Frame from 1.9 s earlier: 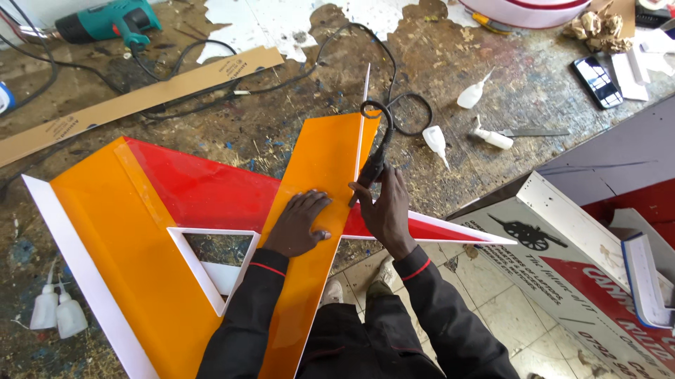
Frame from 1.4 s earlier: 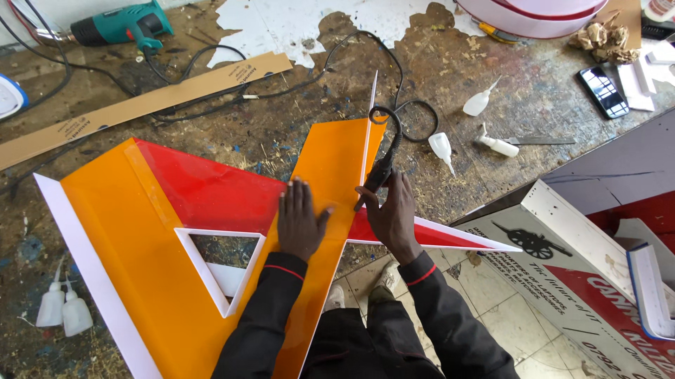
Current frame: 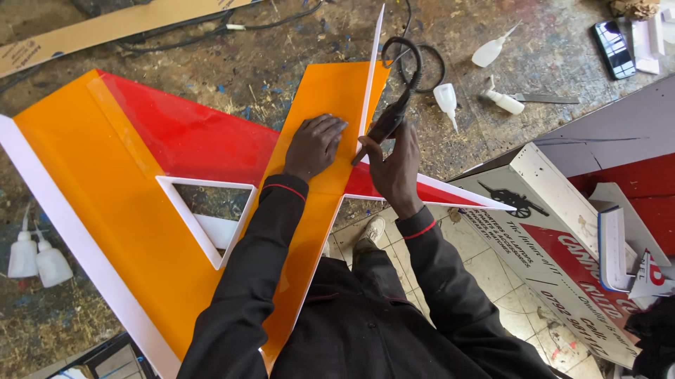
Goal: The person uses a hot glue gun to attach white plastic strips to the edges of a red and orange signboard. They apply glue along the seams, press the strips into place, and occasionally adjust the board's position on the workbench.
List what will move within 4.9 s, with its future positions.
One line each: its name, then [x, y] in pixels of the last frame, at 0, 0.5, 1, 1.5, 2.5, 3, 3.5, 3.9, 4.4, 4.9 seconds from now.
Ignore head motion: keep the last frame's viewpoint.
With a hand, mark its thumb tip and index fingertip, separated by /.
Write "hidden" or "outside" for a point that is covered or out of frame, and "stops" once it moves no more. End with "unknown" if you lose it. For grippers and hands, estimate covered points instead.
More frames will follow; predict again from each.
left hand: [346, 135]/[351, 124] [354, 141]/[345, 122] [358, 144]/[330, 101] [357, 140]/[330, 98] [360, 145]/[335, 105] [353, 133]/[334, 111] [351, 131]/[333, 95] [358, 148]/[342, 98] [357, 145]/[342, 110] [359, 151]/[339, 101]

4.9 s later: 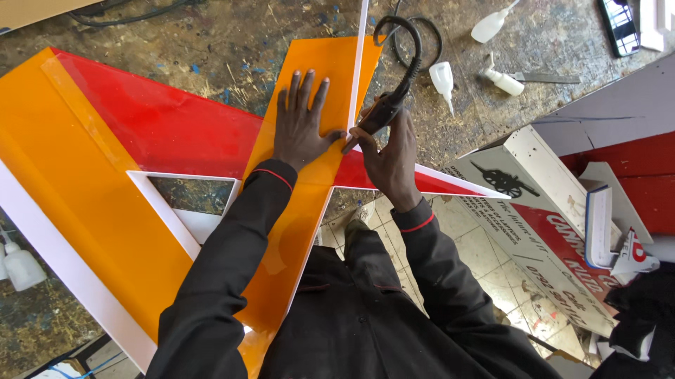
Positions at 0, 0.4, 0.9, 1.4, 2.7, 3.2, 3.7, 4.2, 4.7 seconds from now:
black corded heating tool: [379, 115] [377, 116] [379, 114] [378, 115] [378, 116] [415, 26] hidden hidden hidden
left hand: [349, 138]/[327, 84] [350, 135]/[329, 85] [349, 135]/[323, 85] [349, 132]/[326, 90] [334, 119]/[326, 112] [328, 114]/[325, 111] [340, 123]/[347, 103] [344, 145]/[354, 137] [348, 143]/[357, 137]
right hand: [351, 134]/[374, 108] [350, 134]/[370, 115] [352, 134]/[375, 107] [351, 134]/[372, 110] [350, 133]/[372, 120] [396, 46]/[424, 25] [392, 44]/[394, 39] [370, 161]/[367, 158] [375, 161]/[365, 158]

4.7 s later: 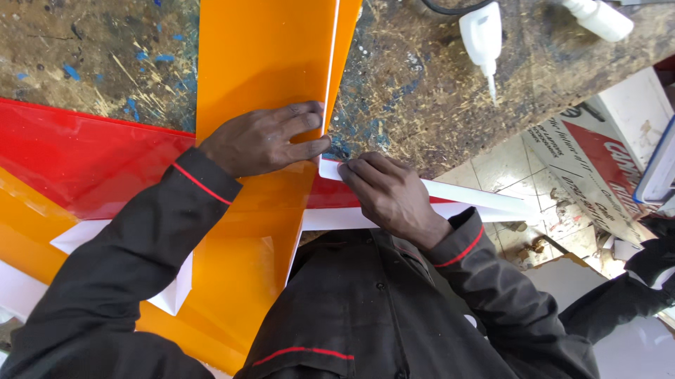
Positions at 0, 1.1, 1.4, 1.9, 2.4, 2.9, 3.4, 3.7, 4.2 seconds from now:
long white plastic edge strip: [324, 123] [325, 129] [327, 129] [333, 130] [330, 129] [331, 126] [327, 141] stops
left hand: [319, 161]/[331, 150] [314, 143]/[330, 150] [316, 145]/[329, 152] [325, 166]/[327, 153] [328, 167]/[333, 152] [320, 163]/[339, 143] [310, 161]/[315, 147] [326, 160]/[322, 157] [323, 156]/[312, 156]

